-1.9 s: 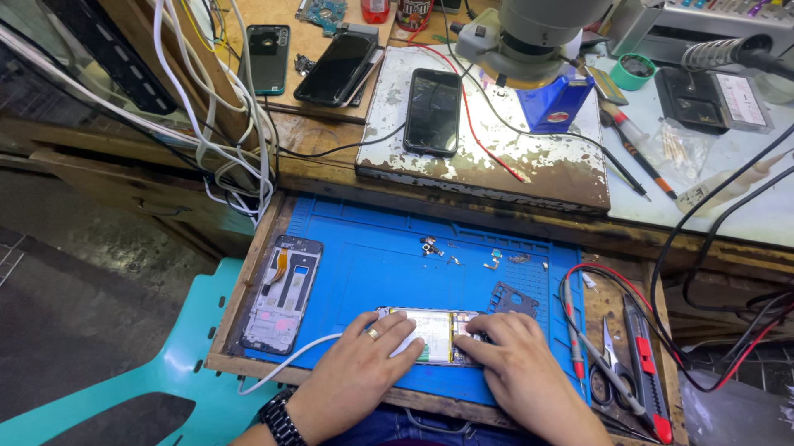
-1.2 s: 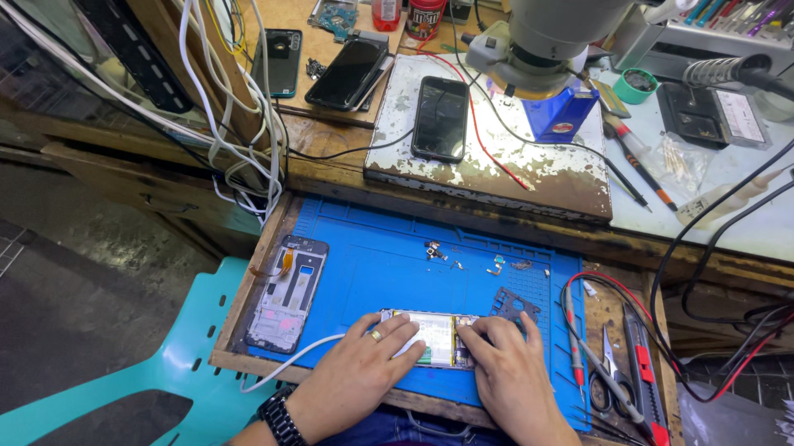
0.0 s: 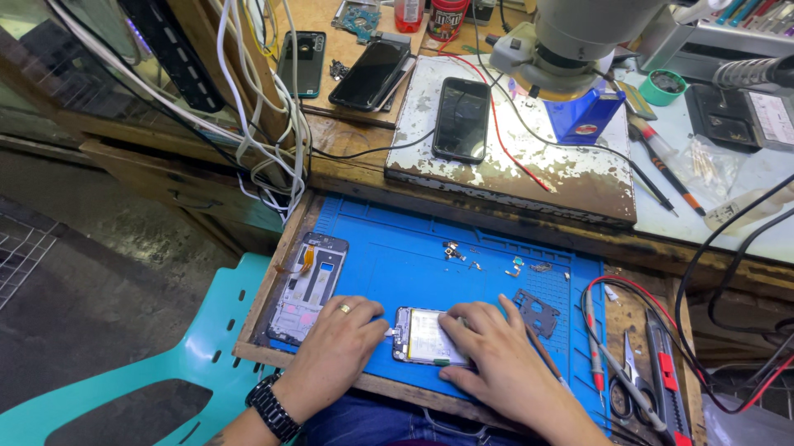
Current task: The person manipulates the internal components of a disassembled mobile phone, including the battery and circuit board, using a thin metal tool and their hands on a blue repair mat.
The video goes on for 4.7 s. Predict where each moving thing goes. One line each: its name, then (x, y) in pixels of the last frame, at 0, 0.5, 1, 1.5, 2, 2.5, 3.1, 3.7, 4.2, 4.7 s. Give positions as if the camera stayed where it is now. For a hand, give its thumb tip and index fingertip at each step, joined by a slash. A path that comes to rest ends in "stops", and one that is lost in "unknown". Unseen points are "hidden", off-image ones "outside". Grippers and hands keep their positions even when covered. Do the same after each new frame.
opened phone with exposed battery: (442, 338) (435, 334) (425, 333) (421, 333) (423, 333) (425, 335) (421, 332) (436, 342) (436, 342) (441, 332)
left hand: (373, 340)/(384, 324) (372, 342)/(383, 328) (376, 344)/(384, 327) (373, 346)/(379, 333) (368, 344)/(365, 343) (369, 342)/(363, 343) (368, 342)/(362, 344) (369, 342)/(371, 334) (367, 342)/(372, 334) (365, 337)/(372, 326)
right hand: (446, 375)/(444, 319) (440, 367)/(410, 327) (443, 369)/(397, 336) (440, 367)/(395, 339) (442, 370)/(391, 339) (442, 372)/(392, 340) (438, 365)/(393, 338) (451, 379)/(424, 317) (457, 370)/(431, 322) (461, 354)/(454, 330)

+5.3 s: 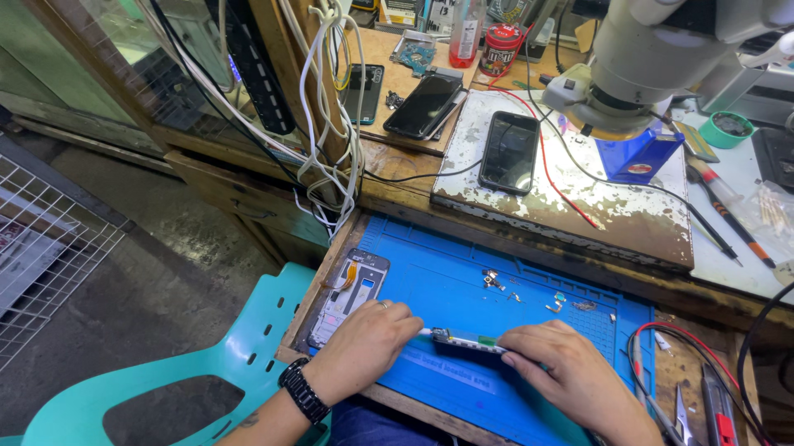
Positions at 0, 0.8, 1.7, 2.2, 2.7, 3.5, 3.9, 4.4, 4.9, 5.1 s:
opened phone with exposed battery: (478, 347) (487, 327) (487, 329) (488, 328) (488, 329) (486, 357) (484, 364) (478, 358) stops
white charging cable: (424, 332) (426, 316) (427, 318) (427, 317) (427, 318) (424, 342) (422, 352) (421, 351) (423, 352) (370, 351)
left hand: (405, 339)/(419, 329) (414, 319)/(427, 312) (412, 319)/(427, 313) (413, 318)/(426, 313) (415, 319)/(425, 314) (413, 345)/(422, 337) (410, 356)/(418, 349) (409, 356)/(415, 349) (412, 365)/(414, 353) (432, 428)/(430, 368)
right hand: (507, 360)/(503, 348) (524, 325)/(512, 317) (527, 344)/(513, 327) (526, 344)/(512, 329) (526, 344)/(511, 330) (528, 395)/(512, 369) (509, 408)/(499, 386) (451, 401)/(443, 358) (441, 399)/(436, 352) (442, 394)/(432, 349)

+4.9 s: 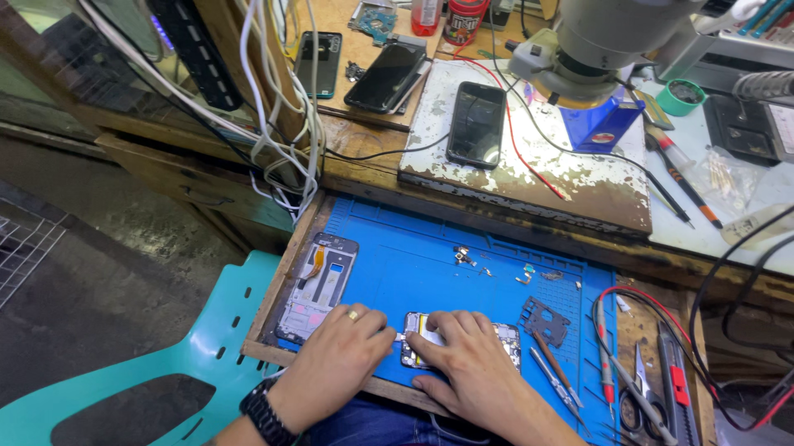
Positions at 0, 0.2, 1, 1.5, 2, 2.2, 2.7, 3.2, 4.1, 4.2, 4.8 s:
opened phone with exposed battery: (454, 339) (452, 339) (457, 343) (456, 346) (452, 347) (453, 346) (438, 353) stops
white charging cable: (398, 337) (343, 340) (343, 340) (343, 340) (343, 340) (343, 340) (298, 359) (296, 367) (300, 362) stops
thin silver screwdriver: (555, 383) (555, 383) (536, 358) (493, 281) (451, 270) (451, 269) (426, 305) (425, 319) (440, 313) stops
left hand: (386, 353)/(388, 340) (410, 414)/(405, 354) (417, 413)/(416, 350) (416, 415)/(415, 354) (411, 420)/(409, 357) (410, 419)/(408, 356) (392, 356)/(386, 327) (396, 343)/(397, 334) (383, 328)/(393, 335) stops
right hand: (418, 384)/(410, 337) (419, 379)/(407, 335) (544, 388)/(544, 359) (491, 290)/(487, 280) (452, 274)/(461, 275) (451, 274)/(460, 273) (414, 317)/(416, 329) (415, 325)/(407, 332) (458, 301)/(458, 264) (460, 299)/(460, 262) (447, 318)/(462, 273)

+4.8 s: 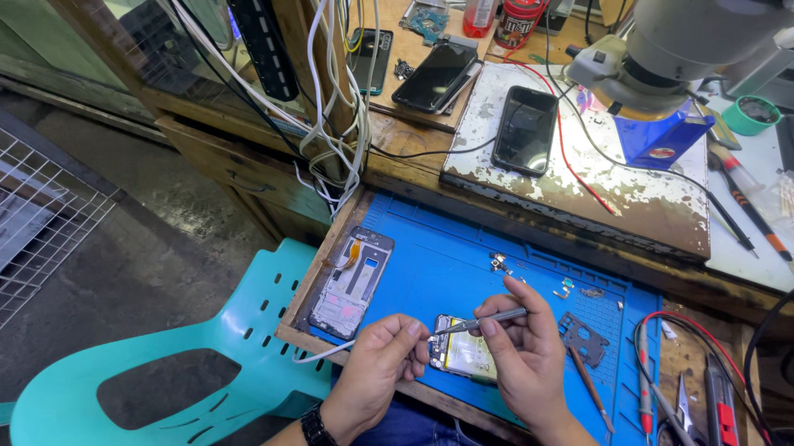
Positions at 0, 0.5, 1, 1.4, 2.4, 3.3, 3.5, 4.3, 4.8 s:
opened phone with exposed battery: (475, 353) (475, 353) (475, 353) (468, 350) (458, 356) stops
white charging cable: (333, 352) (334, 350) (337, 347) (336, 348) (423, 335) stops
thin silver screwdriver: (481, 322) (482, 321) (479, 327) (463, 326) hidden hidden hidden hidden hidden
left hand: (416, 325)/(428, 340) (419, 327)/(428, 343) (428, 340)/(433, 335) (414, 351)/(439, 331) (404, 339)/(409, 337) stops
right hand: (487, 326)/(506, 281) (487, 327)/(506, 283) (483, 336)/(497, 296) (459, 333)/(464, 307) (458, 347)/(449, 327) (441, 332)/(460, 328) (442, 330)/(450, 325) stops

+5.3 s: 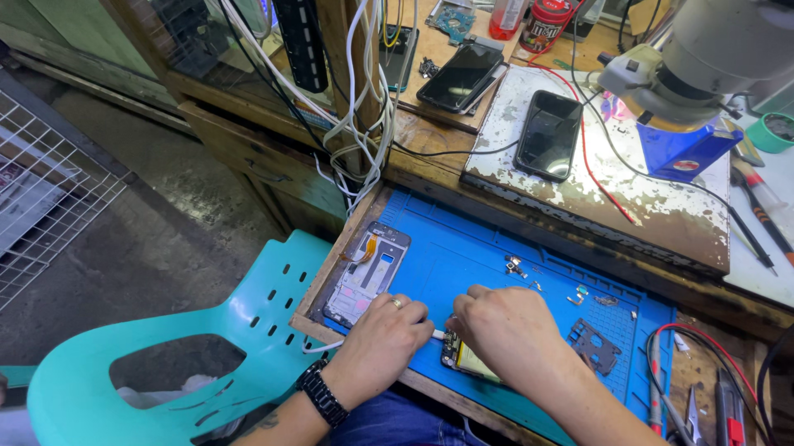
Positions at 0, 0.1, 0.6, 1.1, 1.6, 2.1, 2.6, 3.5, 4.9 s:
opened phone with exposed battery: (470, 359) (470, 359) (470, 359) (470, 359) (470, 359) (498, 353) (501, 353) (481, 349) (493, 354)
white charging cable: (438, 334) (437, 334) (439, 335) (439, 338) (437, 337) (436, 337) (437, 338) (339, 347) (347, 358)
thin silver screwdriver: hidden hidden hidden (487, 310) (510, 347) (472, 363) (478, 363) hidden hidden
left hand: (420, 340)/(420, 341) (422, 341)/(421, 340) (421, 340)/(420, 341) (418, 345)/(422, 340) (417, 346)/(424, 336) (420, 344)/(424, 335) (421, 346)/(422, 341) (436, 378)/(455, 345) (460, 364)/(461, 346)
right hand: (454, 327)/(472, 322) (453, 325)/(461, 319) (454, 328)/(468, 328) (488, 316)/(508, 305) (514, 381)/(484, 354) (478, 390)/(453, 356) (480, 392)/(453, 358) (489, 380)/(488, 347) (539, 370)/(528, 345)

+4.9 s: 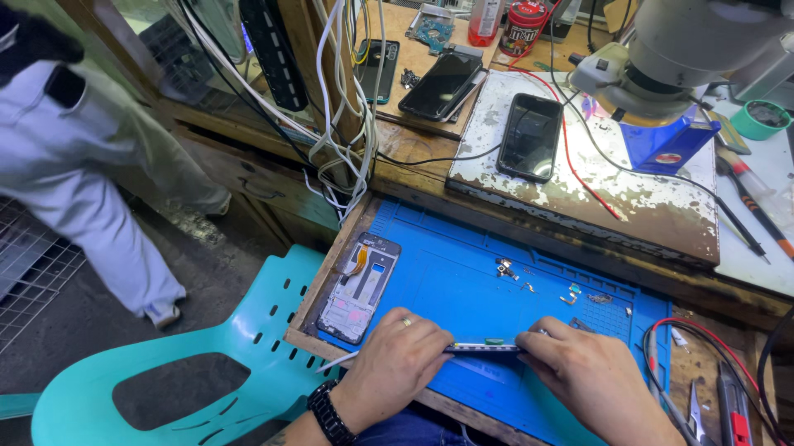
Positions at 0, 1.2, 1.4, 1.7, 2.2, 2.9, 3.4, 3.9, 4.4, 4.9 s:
opened phone with exposed battery: (481, 349) (507, 350) (504, 350) (504, 354) (502, 360) (495, 357) (495, 357) (497, 355) stops
white charging cable: (339, 361) (359, 356) stops
left hand: (450, 362)/(450, 344) (451, 377)/(464, 357) (452, 378)/(463, 358) (453, 380)/(460, 362) (468, 403)/(468, 366) (469, 391)/(466, 366) (471, 376)/(467, 357) (471, 368)/(461, 356) stops
right hand: (529, 364)/(517, 339) (556, 402)/(558, 370) (545, 403)/(541, 372) (533, 401)/(529, 375) (529, 405)/(526, 379) (530, 393)/(521, 363) (532, 378)/(526, 359) (526, 376)/(523, 352) (528, 366)/(526, 353) (528, 366)/(527, 354)

